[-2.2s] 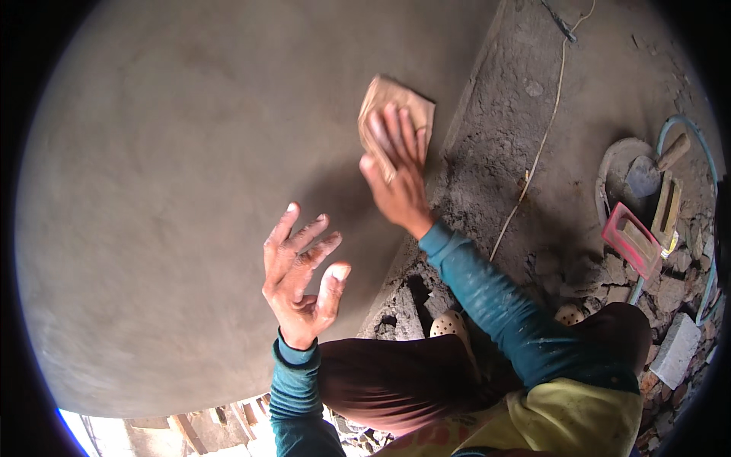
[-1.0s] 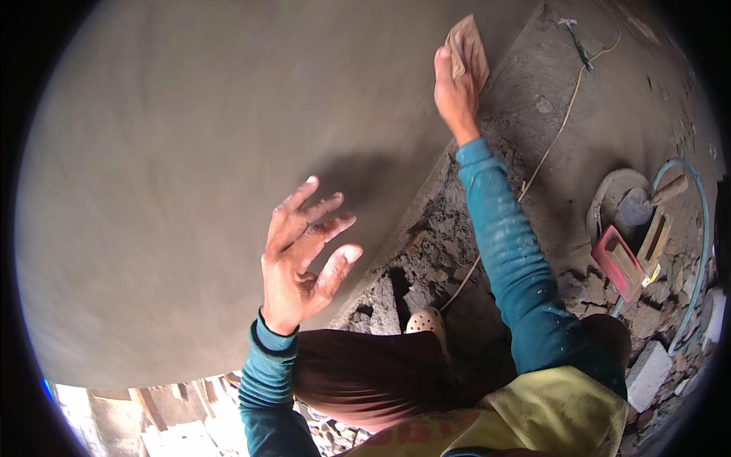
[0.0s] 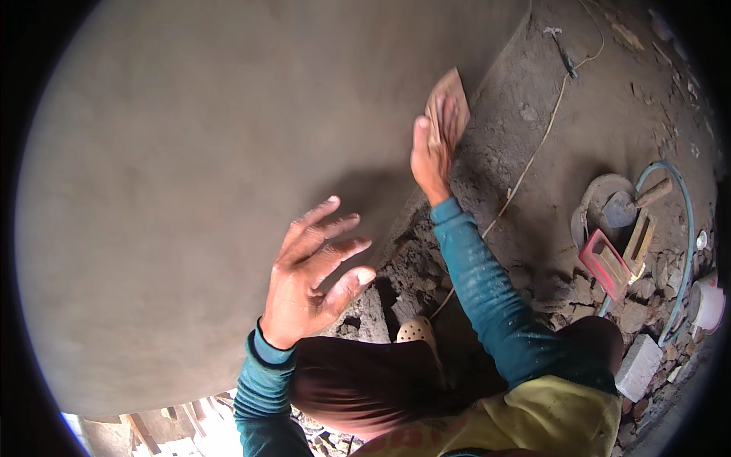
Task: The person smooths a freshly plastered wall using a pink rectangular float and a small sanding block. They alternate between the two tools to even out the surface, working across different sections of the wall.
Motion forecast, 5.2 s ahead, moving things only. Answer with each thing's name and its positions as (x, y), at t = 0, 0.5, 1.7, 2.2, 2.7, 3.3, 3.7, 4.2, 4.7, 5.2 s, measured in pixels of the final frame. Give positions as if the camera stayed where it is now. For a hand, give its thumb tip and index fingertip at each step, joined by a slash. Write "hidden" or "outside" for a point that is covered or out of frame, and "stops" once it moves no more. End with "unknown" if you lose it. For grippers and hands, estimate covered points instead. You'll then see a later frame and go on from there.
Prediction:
folded brown paper pad: (448, 109) (435, 141) (381, 223) (383, 220) (362, 212) (424, 91) (327, 194) (350, 143) (392, 110) (496, 226)
left hand: (371, 280)/(360, 248) (374, 283)/(364, 251) (381, 302)/(377, 267) (378, 301)/(373, 269) (384, 307)/(388, 275) (367, 314)/(355, 282) (292, 275)/(280, 242) (302, 264)/(291, 236) (335, 260)/(328, 229) (453, 281)/(466, 241)
right hand: (422, 110)/(441, 86) (395, 146)/(420, 117) (352, 228)/(382, 196) (345, 233)/(371, 200) (325, 224)/(348, 182) (374, 120)/(389, 96) (284, 243)/(290, 193) (301, 192)/(315, 138) (357, 131)/(388, 94) (502, 201)/(486, 211)

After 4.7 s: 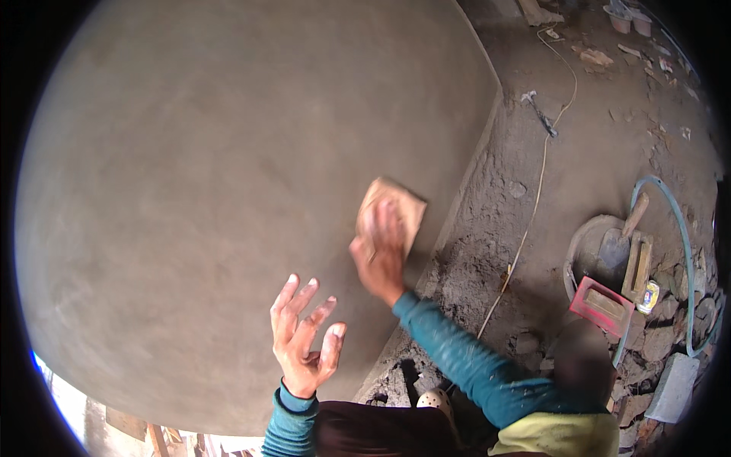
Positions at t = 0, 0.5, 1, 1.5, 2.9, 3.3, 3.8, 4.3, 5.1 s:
folded brown paper pad: (392, 218) (494, 298) (546, 231) (548, 111) (544, 60) (518, 84) (494, 76) (495, 77) (496, 83)
left hand: (338, 323)/(333, 304) (422, 338)/(432, 310) (495, 262)/(505, 271) (509, 82)/(513, 105) (532, 26)/(540, 56) (507, 65)/(520, 98) (481, 59)/(488, 84) (477, 70)/(484, 92) (480, 72)/(486, 96)
right hand: (367, 238)/(387, 205) (494, 275)/(489, 287) (615, 222)/(573, 220) (607, 125)/(597, 139) (547, 50)/(557, 63) (468, 14)/(479, 25) (412, 2)/(395, 3) outside outside

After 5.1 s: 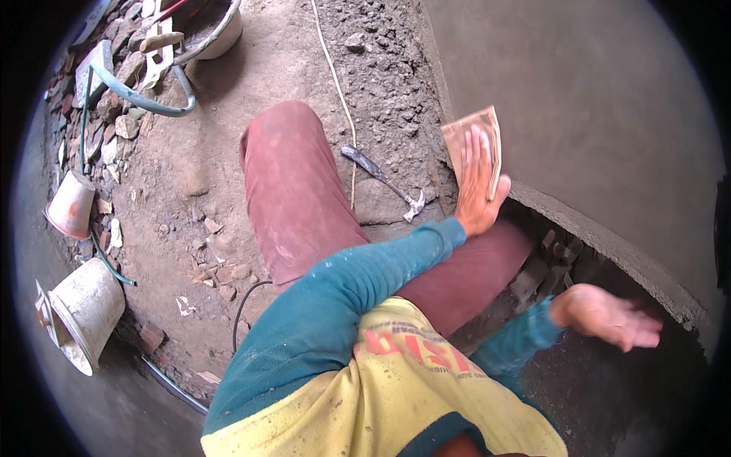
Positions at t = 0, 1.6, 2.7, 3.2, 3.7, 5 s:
folded brown paper pad: (473, 149) outside (478, 84) outside (444, 40) (444, 68)
left hand: (508, 155)/(477, 109) outside (518, 116)/(492, 64) outside (488, 61)/(455, 20) (483, 79)/(455, 41)
right hand: (635, 330)/(662, 338) (673, 250)/(683, 263) (664, 258)/(676, 253) (661, 264)/(666, 249) (659, 270)/(666, 255) (658, 281)/(663, 257)

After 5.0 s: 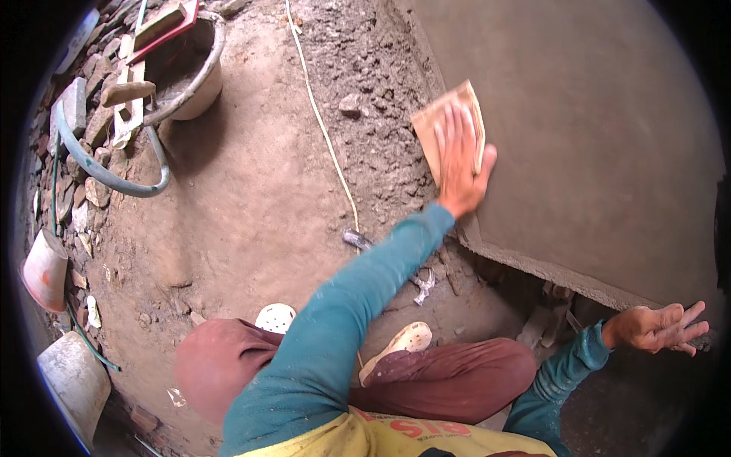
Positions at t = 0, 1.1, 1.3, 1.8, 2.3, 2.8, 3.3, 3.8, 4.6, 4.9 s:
folded brown paper pad: (450, 131) (479, 117) (414, 38) (558, 42) (535, 120) (453, 56) (513, 149) (480, 39) outside (465, 12)
left hand: (493, 141)/(459, 99) (523, 134)/(493, 80) (453, 20)/(414, 7) (609, 112)/(596, 30) (573, 176)/(568, 110) (514, 75)/(470, 30) (548, 184)/(534, 128) (534, 70)/(500, 16) (534, 12)/outside (521, 24)/outside

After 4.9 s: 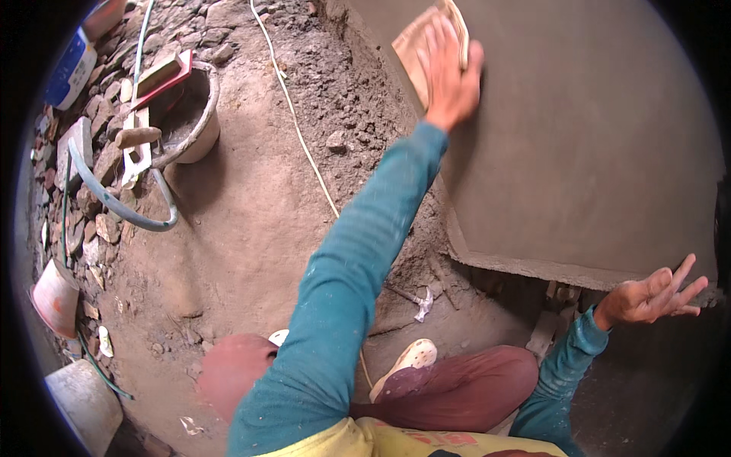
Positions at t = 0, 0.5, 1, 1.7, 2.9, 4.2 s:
folded brown paper pad: (431, 48) (485, 108) (470, 185) (492, 200) (615, 180) (692, 183)
left hand: (479, 50)/(447, 20) (537, 140)/(507, 87) (512, 209)/(486, 164) (531, 235)/(513, 191) (619, 239)/(639, 177) (669, 241)/(712, 189)
right hand: (668, 278)/(656, 261) (664, 277)/(651, 263) (664, 279)/(657, 257) (663, 274)/(653, 250) (650, 309)/(688, 282) unknown

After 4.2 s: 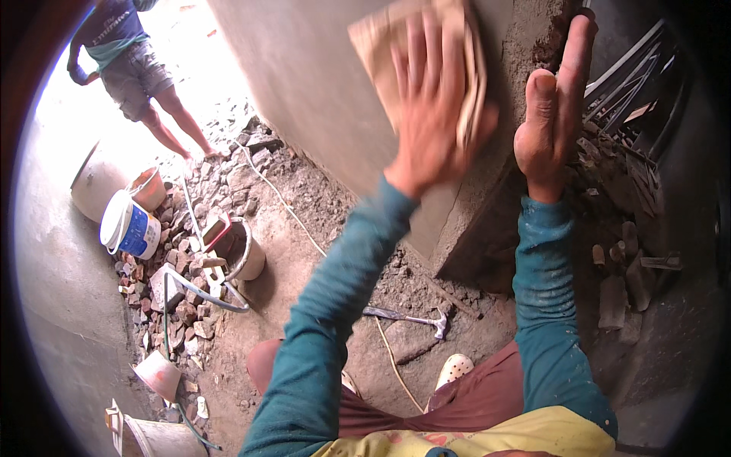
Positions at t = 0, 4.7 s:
folded brown paper pad: (419, 64) (442, 225)
left hand: (494, 109)/(447, 26) (489, 258)/(455, 216)
right hand: (547, 71)/(572, 21) (588, 61)/(583, 46)

